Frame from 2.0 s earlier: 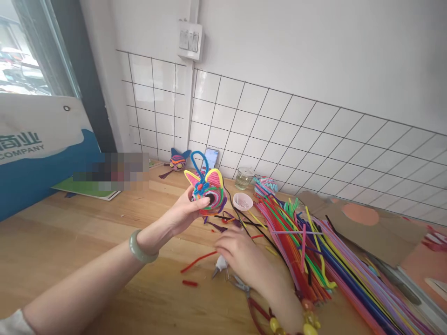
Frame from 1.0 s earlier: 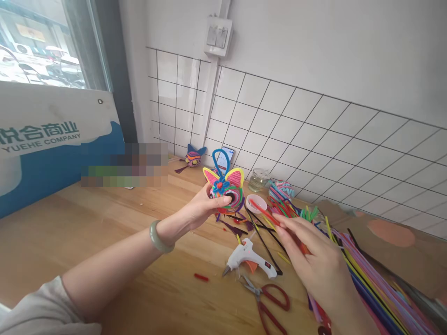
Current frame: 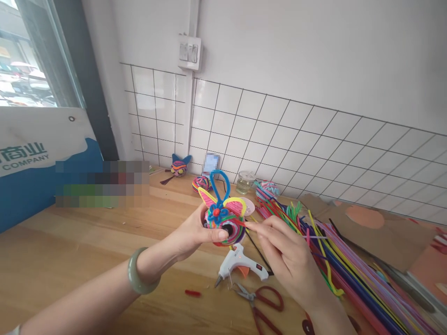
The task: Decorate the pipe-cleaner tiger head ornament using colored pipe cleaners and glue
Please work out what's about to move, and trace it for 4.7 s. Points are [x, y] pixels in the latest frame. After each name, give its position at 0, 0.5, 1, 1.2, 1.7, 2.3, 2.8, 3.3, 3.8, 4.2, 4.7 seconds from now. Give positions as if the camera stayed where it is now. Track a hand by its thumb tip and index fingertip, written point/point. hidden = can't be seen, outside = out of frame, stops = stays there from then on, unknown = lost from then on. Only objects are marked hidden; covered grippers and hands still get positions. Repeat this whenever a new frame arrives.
pipe-cleaner tiger head ornament: [224, 224] [224, 229] [225, 229] [225, 229] [225, 225] [245, 221] [248, 224] [240, 228] [236, 236] [226, 228] [223, 229]
long red pipe cleaner: [269, 236] [249, 230] [242, 224] [243, 224] [248, 223] [295, 279] [291, 275] [291, 279] [292, 280] [277, 283] [288, 278]
left hand: [230, 235]/[230, 209] [228, 228]/[233, 213] [231, 225]/[233, 213] [231, 226]/[233, 213] [229, 221]/[231, 209] [234, 244]/[243, 213] [229, 232]/[238, 211] [207, 193]/[231, 212] [196, 195]/[229, 212] [222, 239]/[234, 228] [211, 240]/[230, 219]
right hand: [261, 236]/[242, 225] [258, 237]/[238, 226] [258, 234]/[238, 224] [259, 234]/[237, 224] [254, 232]/[241, 220] [257, 229]/[247, 217] [266, 230]/[250, 222] [257, 235]/[242, 229] [255, 243]/[232, 220] [238, 235]/[226, 224] [258, 231]/[245, 244]

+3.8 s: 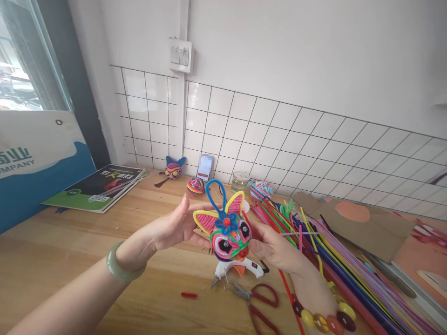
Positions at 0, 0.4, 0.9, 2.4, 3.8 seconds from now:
pipe-cleaner tiger head ornament: [230, 235] [220, 228] [217, 229] [221, 216] [220, 220]
long red pipe cleaner: [283, 275] [270, 279] [279, 274] [242, 240] [294, 261]
left hand: [190, 196]/[223, 212] [215, 239]/[228, 227] [204, 241]/[223, 219] [222, 220]/[221, 206] [230, 228]/[223, 215]
right hand: [247, 242]/[226, 220] [231, 235]/[220, 224] [251, 230]/[239, 243] [225, 235]/[230, 214] [244, 245]/[236, 241]

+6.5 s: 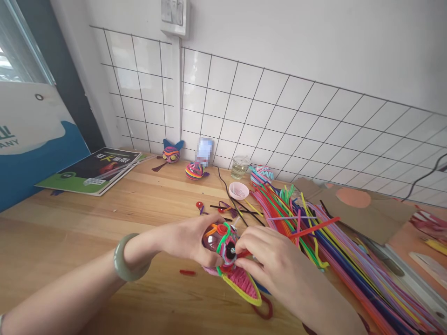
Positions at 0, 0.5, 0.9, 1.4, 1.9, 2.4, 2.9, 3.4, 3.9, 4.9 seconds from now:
pipe-cleaner tiger head ornament: [221, 247] [221, 245] [220, 245] [219, 237] [218, 213] [212, 198] [215, 206] [219, 230] [218, 222] [201, 184]
long red pipe cleaner: [286, 239] [288, 234] [288, 234] [295, 232] [301, 245] [238, 229] [307, 234] [268, 209] [272, 217] [224, 306]
left hand: [219, 267]/[227, 236] [216, 271]/[227, 237] [216, 264]/[226, 238] [219, 252]/[224, 230] [220, 226]/[220, 205] [219, 201]/[212, 190] [219, 214]/[214, 198] [224, 240]/[229, 226] [222, 227]/[223, 215] [207, 183]/[201, 176]
right hand: [238, 257]/[240, 261] [240, 258]/[240, 257] [239, 256]/[239, 254] [238, 248]/[240, 246] [243, 243]/[233, 242] [240, 231]/[227, 222] [259, 225]/[244, 220] [251, 224]/[238, 226] [255, 231]/[241, 228] [215, 291]/[212, 291]

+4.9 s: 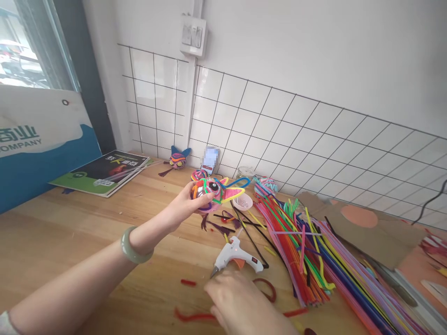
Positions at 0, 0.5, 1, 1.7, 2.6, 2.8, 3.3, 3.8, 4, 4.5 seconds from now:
long red pipe cleaner: [234, 316] [272, 302] stops
white hot glue gun: [235, 254] [234, 254] [241, 228] [252, 213] stops
left hand: [215, 192]/[208, 184] [209, 191]/[217, 190] [202, 183]/[207, 183] [207, 188]/[206, 183] [210, 190]/[208, 186] stops
right hand: [217, 305]/[214, 305] [243, 263]/[250, 264] [249, 234]/[243, 235] [252, 225]/[252, 226] [254, 226]/[256, 225] [254, 227]/[255, 221] [254, 227]/[255, 225] [255, 226]/[255, 220] stops

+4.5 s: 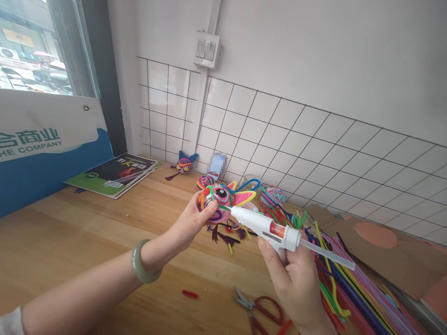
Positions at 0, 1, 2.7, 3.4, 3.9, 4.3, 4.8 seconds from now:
pipe-cleaner tiger head ornament: [217, 199] [214, 197] [208, 191] [231, 228] [230, 240] stops
long red pipe cleaner: [285, 328] [285, 328] hidden [266, 271] [261, 279] [283, 291] [238, 264]
white hot glue gun: [263, 226] hidden [216, 271] stops
left hand: [219, 199]/[216, 195] [215, 195]/[215, 193] [206, 186]/[208, 189] [236, 220]/[232, 212] [238, 229]/[236, 226] [238, 230]/[237, 231] [237, 222]/[238, 219]

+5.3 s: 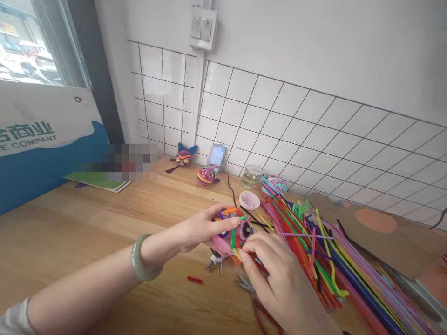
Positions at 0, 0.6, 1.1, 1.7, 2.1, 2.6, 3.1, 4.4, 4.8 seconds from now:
pipe-cleaner tiger head ornament: [232, 232] [232, 232] [232, 232] [232, 233] [231, 234] [231, 235] [230, 236] [229, 243] [229, 243]
long red pipe cleaner: [241, 251] [255, 261] [259, 265] [259, 266] [281, 271] [285, 279] [287, 278] [281, 272] [283, 275]
left hand: [242, 220]/[240, 213] [244, 229]/[240, 216] [240, 246]/[239, 218] [238, 245]/[239, 218] [237, 245]/[239, 221] [236, 246]/[243, 228] [235, 247]/[242, 231] [235, 255]/[243, 241] [233, 256]/[240, 243]
right hand: [248, 250]/[245, 264] [246, 251]/[246, 266] [246, 252]/[247, 268] [245, 254]/[246, 268] [244, 254]/[241, 265] [250, 258]/[239, 267] [248, 262]/[236, 267] [250, 262]/[238, 273] [246, 265]/[235, 272]

